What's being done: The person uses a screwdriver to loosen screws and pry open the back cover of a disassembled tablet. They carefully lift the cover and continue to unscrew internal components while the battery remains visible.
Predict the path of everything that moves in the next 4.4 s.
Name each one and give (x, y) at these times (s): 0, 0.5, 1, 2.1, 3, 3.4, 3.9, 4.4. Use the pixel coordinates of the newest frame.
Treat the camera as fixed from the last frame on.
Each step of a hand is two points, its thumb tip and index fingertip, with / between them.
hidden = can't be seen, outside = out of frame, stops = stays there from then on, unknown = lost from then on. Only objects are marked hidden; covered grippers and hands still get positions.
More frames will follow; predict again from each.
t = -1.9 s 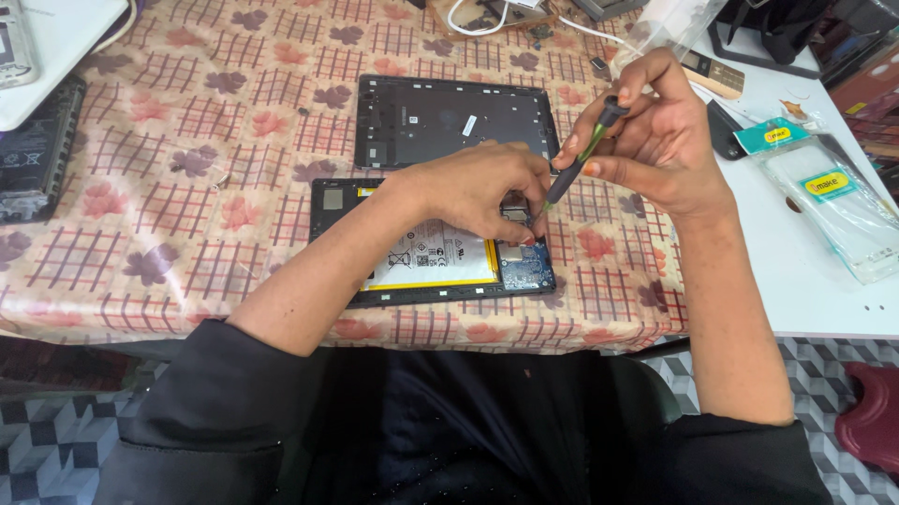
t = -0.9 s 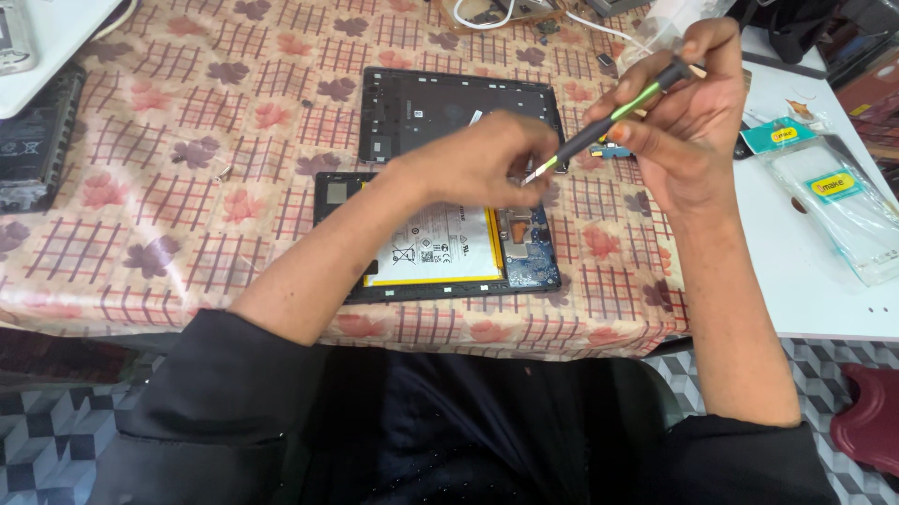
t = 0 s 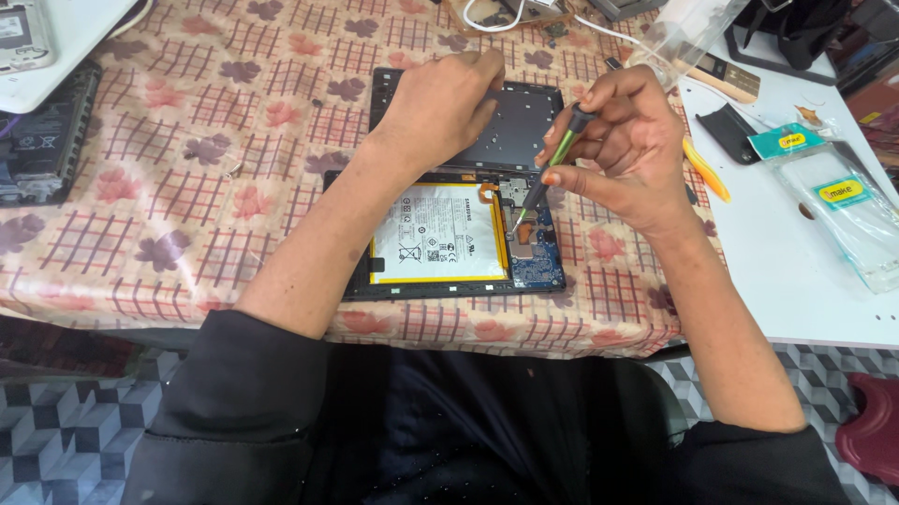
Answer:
black and green screwdriver: (552, 164) (550, 165) (550, 166) (547, 177) (545, 174) (545, 174) (559, 153) (579, 192)
left hand: (490, 105)/(488, 82) (490, 104)/(486, 81) (489, 104)/(487, 83) (509, 212)/(513, 190) (503, 226)/(506, 217) (500, 227)/(504, 220) (496, 235)/(501, 226) (501, 146)/(515, 142)
right hand: (548, 172)/(592, 108) (546, 172)/(593, 114) (548, 174)/(593, 114) (544, 187)/(581, 123) (549, 190)/(589, 121) (551, 183)/(592, 122) (562, 159)/(615, 103) (581, 203)/(618, 135)

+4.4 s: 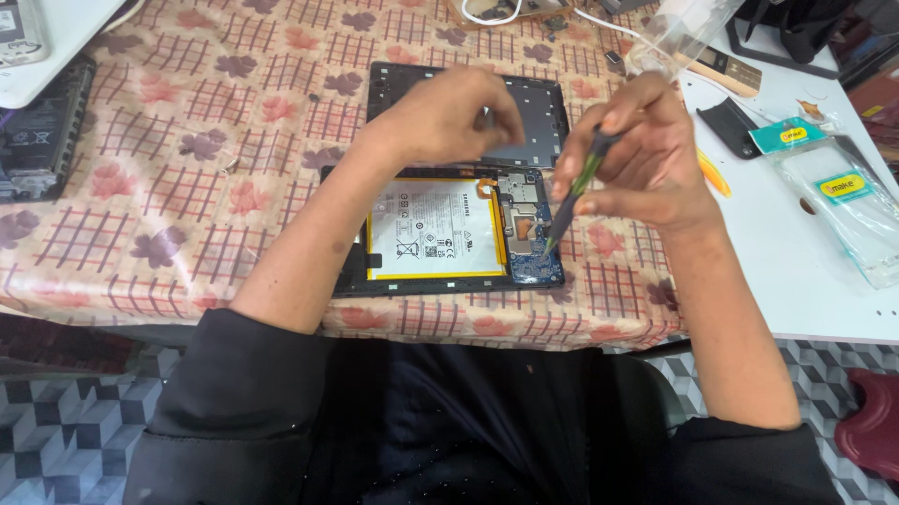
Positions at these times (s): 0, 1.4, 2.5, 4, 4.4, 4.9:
black and green screwdriver: (579, 188) (546, 187) (543, 192) (551, 198) (550, 189) (562, 170)
left hand: (500, 141)/(515, 138) (475, 121)/(484, 94) (506, 140)/(519, 112) (493, 243)/(508, 238) (501, 247)/(505, 238) (501, 247)/(509, 238)
right hand: (581, 198)/(618, 129) (539, 210)/(575, 128) (540, 209)/(574, 140) (550, 210)/(583, 147) (558, 197)/(587, 130) (565, 182)/(607, 114)

